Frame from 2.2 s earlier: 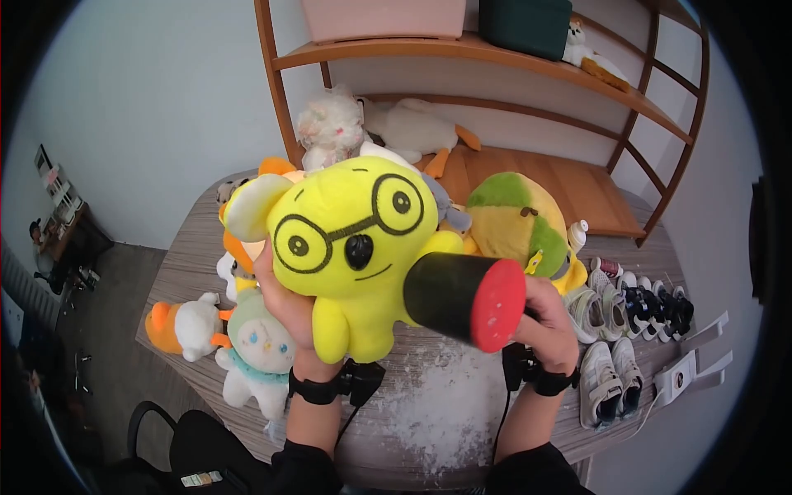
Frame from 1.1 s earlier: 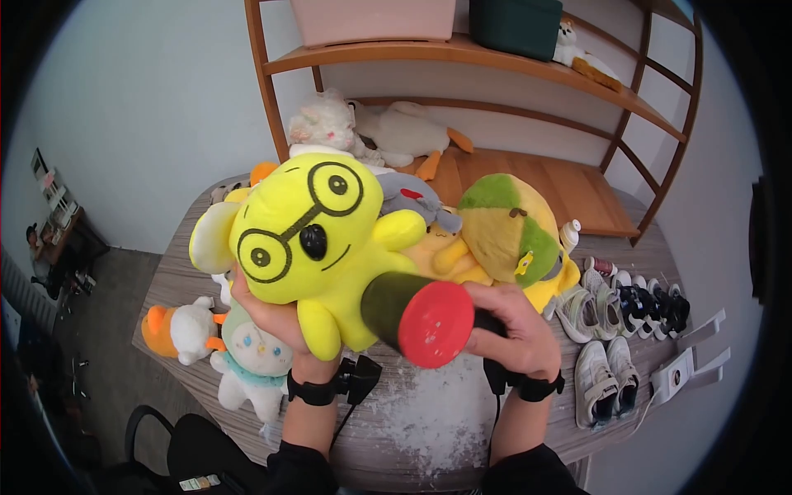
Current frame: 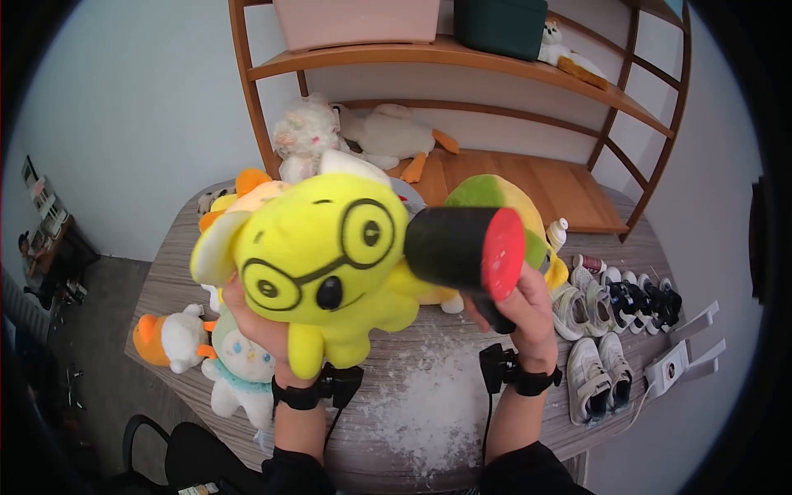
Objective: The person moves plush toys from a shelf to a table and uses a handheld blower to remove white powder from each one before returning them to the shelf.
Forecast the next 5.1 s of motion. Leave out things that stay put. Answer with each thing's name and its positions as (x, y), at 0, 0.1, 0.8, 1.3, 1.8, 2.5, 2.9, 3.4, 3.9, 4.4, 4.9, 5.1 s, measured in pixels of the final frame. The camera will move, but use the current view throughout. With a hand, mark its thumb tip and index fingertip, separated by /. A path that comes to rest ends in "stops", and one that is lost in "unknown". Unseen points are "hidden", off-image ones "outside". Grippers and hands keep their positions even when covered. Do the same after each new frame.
yellow koala plush with glasses: (324, 266) (316, 263) (312, 258) (328, 262) (243, 262) (232, 261) (310, 263) (408, 287) (619, 234) (495, 349) (630, 182) (624, 198)
black and red handheld blower: (467, 254) (453, 270) (398, 354) (470, 299) (422, 288) (349, 316) (388, 324) (374, 320) (360, 316) stops
left hand: (239, 278)/(252, 251) (236, 276)/(244, 258) (228, 280)/(242, 250) (242, 253)/(273, 221) (208, 257)/(250, 213) (181, 301)/(189, 260) (221, 251)/(255, 219) (341, 253)/(382, 236) (345, 249)/(343, 226) (304, 239)/(311, 223) stops
right hand: (494, 292)/(466, 265) (481, 306)/(458, 270) (434, 379)/(422, 340) (487, 342)/(483, 283) (441, 315)/(452, 278) (379, 333)/(377, 304) (383, 333)/(380, 294) (442, 309)/(451, 233) (660, 236)/(645, 206) (522, 374)/(527, 316) (644, 190)/(646, 190) (629, 194)/(646, 202)

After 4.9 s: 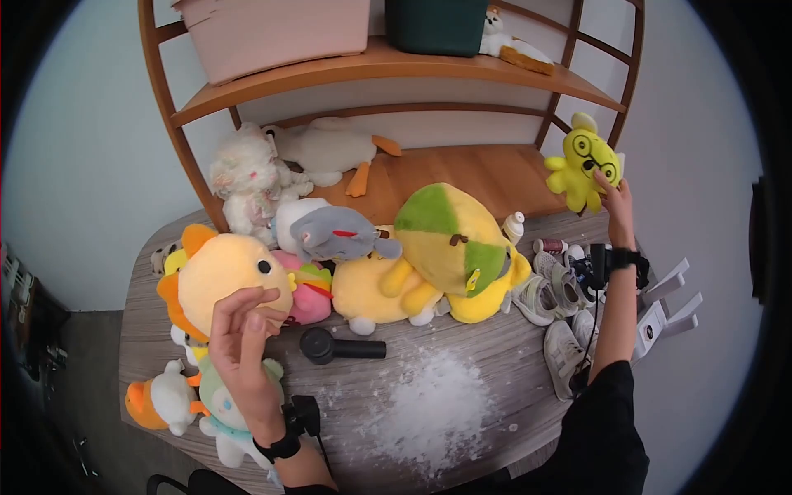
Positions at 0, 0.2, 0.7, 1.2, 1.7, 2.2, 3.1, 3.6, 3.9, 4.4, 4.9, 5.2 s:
yellow koala plush with glasses: (584, 167) (578, 178) (579, 177) (579, 179) (588, 194) stops
black and red handheld blower: (333, 346) (333, 346) (333, 346) (333, 346) (333, 346) (328, 335) (468, 253) (556, 262) (576, 266) (554, 263) (547, 238) (523, 244)
green and yellow triangular plush with legs: (450, 241) (450, 241) (450, 241) (450, 241) (450, 241) (450, 241) (450, 241) (483, 218) (457, 272) (378, 261) (364, 254) (379, 268)
left hand: (254, 313)/(258, 289) (259, 308)/(263, 289) (301, 292)/(301, 278) (300, 310)/(293, 287) (362, 341)/(338, 313) (348, 344)/(322, 313) (342, 322)/(346, 293) (344, 323)/(345, 292) (311, 324)/(364, 285) (320, 318)/(326, 278) (297, 311)/(311, 275) (320, 317)/(326, 275)
right hand: (600, 175)/(602, 172) (583, 174)/(601, 179) (580, 174)/(602, 184) (582, 182)/(611, 196) (509, 271)/(510, 270) (344, 366)/(345, 339) (476, 275)/(502, 259) (515, 260)/(547, 248) (521, 282)/(537, 246) (506, 277)/(511, 255) (533, 283)/(536, 253) (529, 292)/(531, 258)

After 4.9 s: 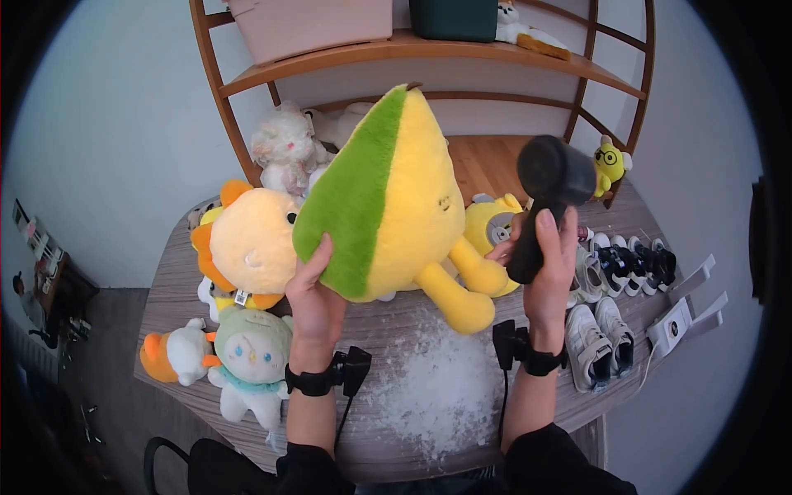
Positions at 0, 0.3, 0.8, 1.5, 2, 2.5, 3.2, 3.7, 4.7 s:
black and red handheld blower: (552, 183) (527, 184) (465, 208) (490, 212) (455, 224) (477, 217) (445, 286) (516, 212) (495, 221)
green and yellow triangular plush with legs: (384, 204) (397, 216) (380, 209) (370, 213) (357, 208) (351, 208) (350, 213) (360, 229) (313, 212)
left hand: (314, 238)/(332, 212) (333, 241)/(345, 212) (337, 236)/(332, 206) (315, 243)/(313, 208) (284, 240)/(295, 212) (270, 244)/(287, 216) (261, 246)/(284, 220) (266, 252)/(291, 237) (236, 258)/(257, 234)
right hand: (537, 218)/(542, 197) (531, 223)/(534, 194) (470, 257)/(487, 214) (495, 265)/(510, 222) (473, 271)/(487, 226) (491, 266)/(505, 222) (474, 304)/(476, 261) (510, 257)/(537, 222) (500, 267)/(521, 225)

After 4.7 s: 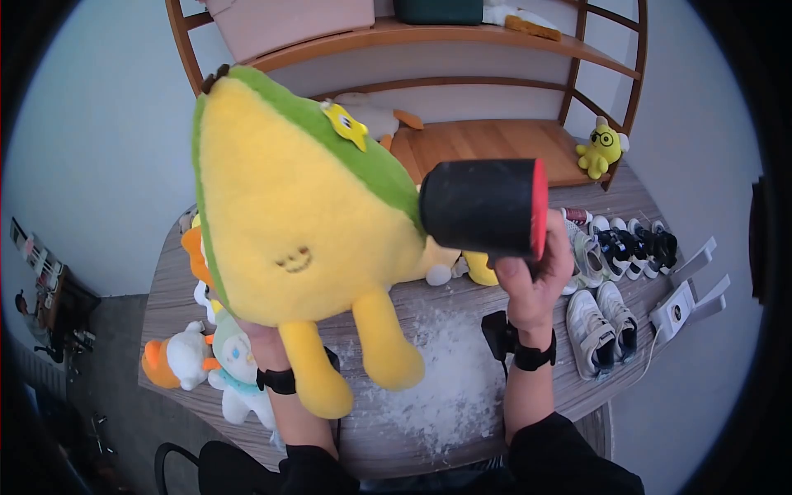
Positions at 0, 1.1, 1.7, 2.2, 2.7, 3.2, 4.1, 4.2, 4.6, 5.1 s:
black and red handheld blower: (485, 210) (569, 219) (494, 215) (498, 221) (478, 262) (509, 229) (515, 202) (515, 210) (514, 227) (536, 226)
green and yellow triangular plush with legs: (299, 208) (365, 224) (342, 236) (323, 224) (325, 235) (350, 242) (349, 262) (354, 241) (361, 252) (336, 291)
left hand: (223, 261)/(243, 235) (286, 234)/(308, 209) (301, 300)/(283, 279) (273, 278)/(288, 259) (314, 311)/(298, 290) (279, 281)/(287, 252) (289, 270)/(283, 243) (279, 255)/(289, 226) (274, 258)/(291, 225) (270, 267)/(276, 235)
right hand: (493, 259)/(515, 212) (546, 274)/(560, 219) (510, 268)/(526, 222) (513, 264)/(532, 222) (494, 297)/(519, 249) (528, 267)/(543, 228) (533, 247)/(541, 210) (534, 252)/(542, 213) (528, 264)/(529, 222) (548, 265)/(539, 213)

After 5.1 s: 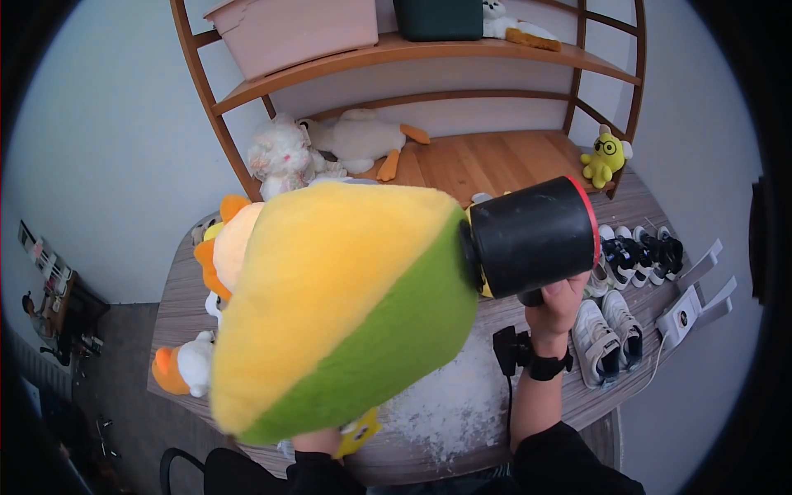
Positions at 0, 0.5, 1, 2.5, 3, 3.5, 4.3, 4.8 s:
black and red handheld blower: (532, 239) (532, 245) (428, 259) (483, 246) (529, 218) (420, 273) (509, 215) (383, 324)
green and yellow triangular plush with legs: (344, 303) (326, 275) (274, 228) (372, 211) (372, 220) (324, 212) (352, 222) (308, 208)
left hand: (281, 279)/(287, 249) (290, 266)/(304, 236) (282, 275)/(321, 249) (297, 264)/(334, 229) (309, 254)/(342, 223) (261, 254)/(300, 216) (277, 254)/(308, 224) (246, 259)/(284, 217)
right hand: (543, 276)/(536, 227) (511, 298)/(522, 229) (454, 296)/(462, 251) (472, 300)/(483, 238) (506, 274)/(507, 221) (437, 310)/(432, 269) (495, 271)/(499, 219) (411, 347)/(398, 300)

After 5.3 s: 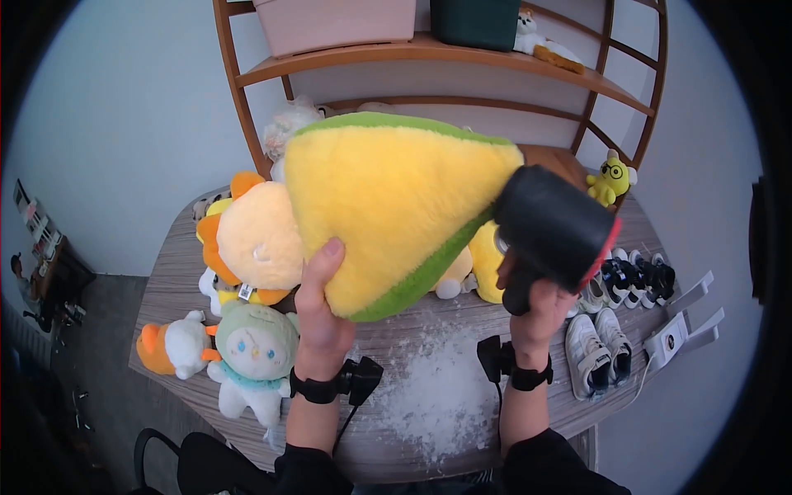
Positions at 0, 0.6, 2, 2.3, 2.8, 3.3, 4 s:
black and red handheld blower: (554, 231) (411, 316) (414, 313) (557, 233) (540, 228) (543, 216) (534, 208)
green and yellow triangular plush with legs: (390, 208) (357, 189) (373, 187) (409, 201) (422, 234) (409, 218) (400, 208)
left hand: (326, 240)/(342, 210) (293, 232)/(338, 200) (318, 249)/(333, 221) (405, 295)/(377, 232) (346, 237)/(376, 220) (362, 233)/(368, 206) (349, 231)/(352, 204)
right hand: (531, 279)/(535, 230) (435, 342)/(432, 294) (430, 339)/(440, 276) (532, 289)/(520, 232) (536, 276)/(534, 221) (519, 253)/(544, 217) (554, 247)/(517, 216)

